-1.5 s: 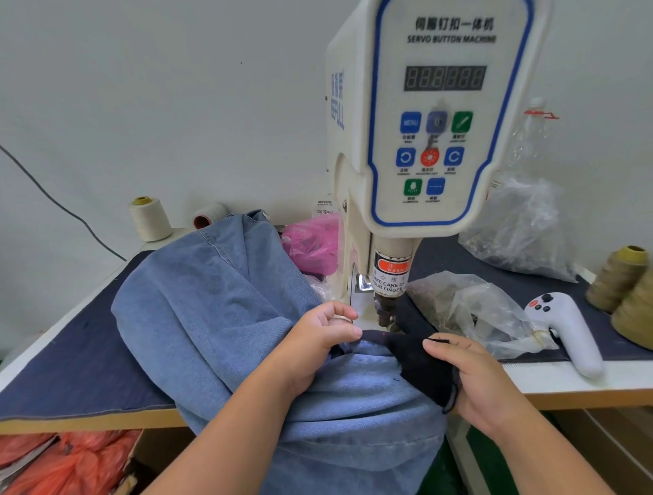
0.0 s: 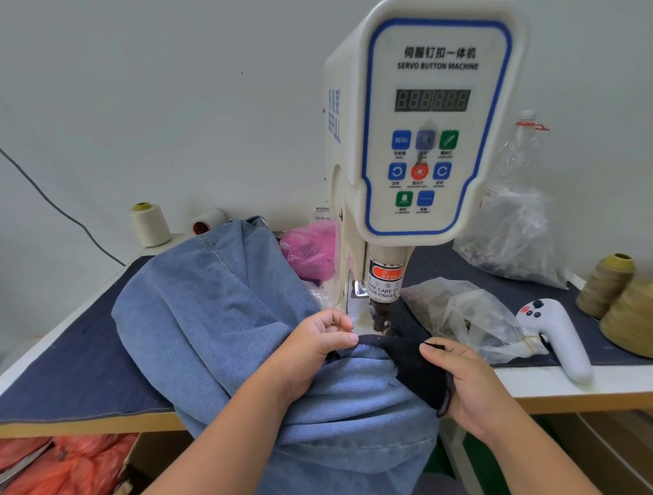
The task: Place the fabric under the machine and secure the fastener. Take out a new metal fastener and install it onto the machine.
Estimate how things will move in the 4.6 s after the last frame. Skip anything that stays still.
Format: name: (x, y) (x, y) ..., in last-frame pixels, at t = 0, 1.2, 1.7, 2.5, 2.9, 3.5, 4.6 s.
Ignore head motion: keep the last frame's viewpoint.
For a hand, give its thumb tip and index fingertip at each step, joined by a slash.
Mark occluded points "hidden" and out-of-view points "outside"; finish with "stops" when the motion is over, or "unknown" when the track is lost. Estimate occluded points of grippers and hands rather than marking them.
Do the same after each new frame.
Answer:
blue denim garment with black lining: (270, 355) (268, 357) (269, 358) (264, 358) (255, 354) (236, 340) (232, 354)
left hand: (359, 344)/(354, 333) (354, 346)/(351, 327) (353, 345)/(347, 325) (368, 331)/(362, 350) (363, 350)/(345, 366) (341, 405)/(322, 407) (302, 315)/(301, 321)
right hand: (417, 353)/(408, 356) (416, 350)/(406, 354) (416, 351)/(406, 355) (407, 365)/(397, 361) (404, 389)/(391, 377) (479, 332)/(467, 332) (444, 320)/(446, 330)

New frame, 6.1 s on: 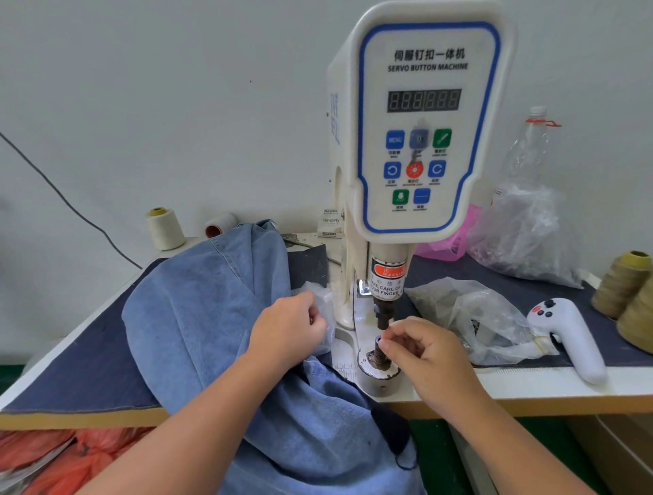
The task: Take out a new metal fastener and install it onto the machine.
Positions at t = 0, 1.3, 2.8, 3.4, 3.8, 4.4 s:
small metal fastener: (380, 340) (401, 330) (387, 333) (388, 330) (390, 332) hidden
left hand: (313, 311)/(312, 317) (379, 333)/(380, 344) (371, 336)/(378, 343) (371, 337)/(378, 343) (364, 336)/(368, 345) (365, 359)/(367, 367)
right hand: (380, 343)/(379, 346) (394, 335)/(400, 342) (382, 338)/(388, 343) (380, 334)/(389, 335) (387, 337)/(384, 334) (409, 348)/(382, 329)

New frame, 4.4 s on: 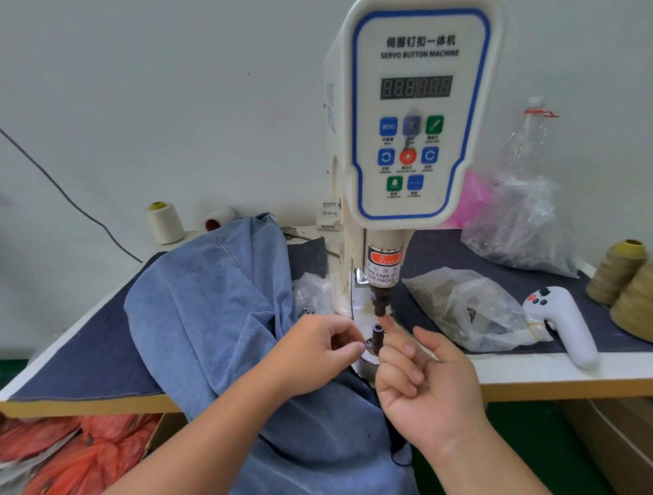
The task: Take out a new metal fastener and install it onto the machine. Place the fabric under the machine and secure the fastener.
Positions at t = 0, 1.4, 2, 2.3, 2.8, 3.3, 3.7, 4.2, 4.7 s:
blue denim garment with black lining: (241, 352) (258, 370) (258, 365) (260, 363) (259, 346) (259, 330) (256, 329) stops
left hand: (362, 345)/(365, 353) (328, 364)/(349, 326) (359, 341)/(322, 352) (366, 347)/(352, 357) (368, 321)/(356, 339) (367, 320)/(364, 333) (360, 323)/(356, 332) (354, 326)/(349, 331) (362, 340)/(350, 333)
right hand: (405, 334)/(378, 316) (422, 353)/(376, 364) (377, 391)/(366, 372) (387, 388)/(372, 368) (388, 351)/(381, 356) (390, 336)/(381, 335) (395, 333)/(391, 341) stops

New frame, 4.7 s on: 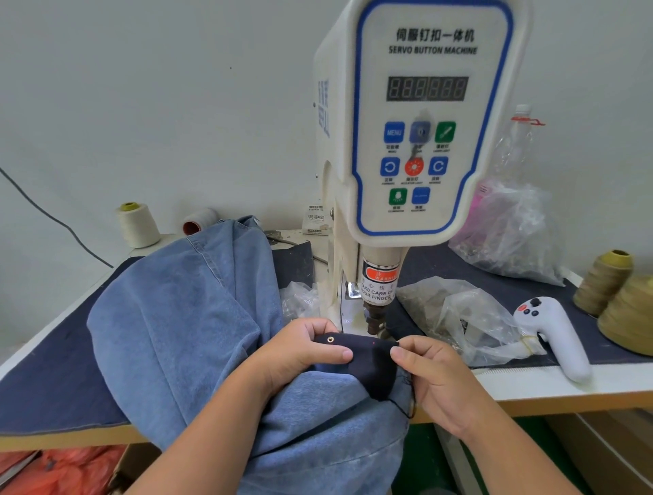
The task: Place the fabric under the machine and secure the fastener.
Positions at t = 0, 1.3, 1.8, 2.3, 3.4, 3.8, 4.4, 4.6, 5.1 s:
small metal fastener: hidden hidden hidden hidden hidden hidden (371, 345) (371, 343) (381, 364)
left hand: (353, 359)/(341, 351) (343, 350)/(338, 348) (338, 339)/(333, 346) (338, 339)/(334, 347) (334, 342)/(330, 348) (334, 341)/(329, 348) (334, 341)/(329, 347) (337, 340)/(331, 347) (357, 365)/(352, 360)
right hand: (390, 354)/(383, 357) (392, 353)/(383, 358) (392, 353)/(385, 357) (391, 352)/(386, 357) (391, 355)/(386, 361) (392, 354)/(386, 360) (393, 354)/(386, 360) (394, 352)/(387, 354) (404, 370)/(393, 365)

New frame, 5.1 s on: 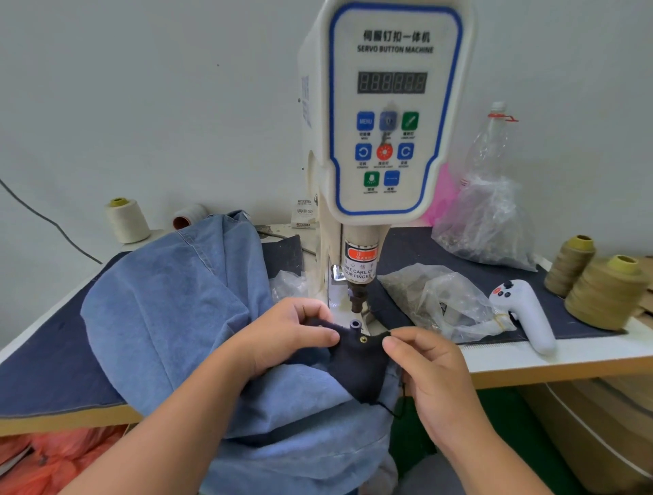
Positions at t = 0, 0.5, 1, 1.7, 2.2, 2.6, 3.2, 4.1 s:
blue denim garment with black lining: (227, 342) (221, 347) (216, 344) (218, 339) (219, 341) (220, 355) (202, 346) (177, 356)
small metal fastener: (363, 339) (354, 349) (342, 358) (325, 335) (293, 325) hidden hidden hidden
left hand: (342, 340)/(337, 336) (334, 350)/(324, 349) (317, 362)/(317, 364) (314, 345)/(324, 340) (326, 377)/(327, 363) (180, 273)/(187, 251) (274, 376)/(237, 329) (134, 298)/(153, 265)
right hand: (384, 342)/(375, 339) (353, 373)/(341, 356) (329, 368)/(324, 377) (316, 401)/(313, 363) (318, 362)/(298, 357) (273, 400)/(265, 354) (274, 429)/(290, 421) (241, 387)/(242, 352)

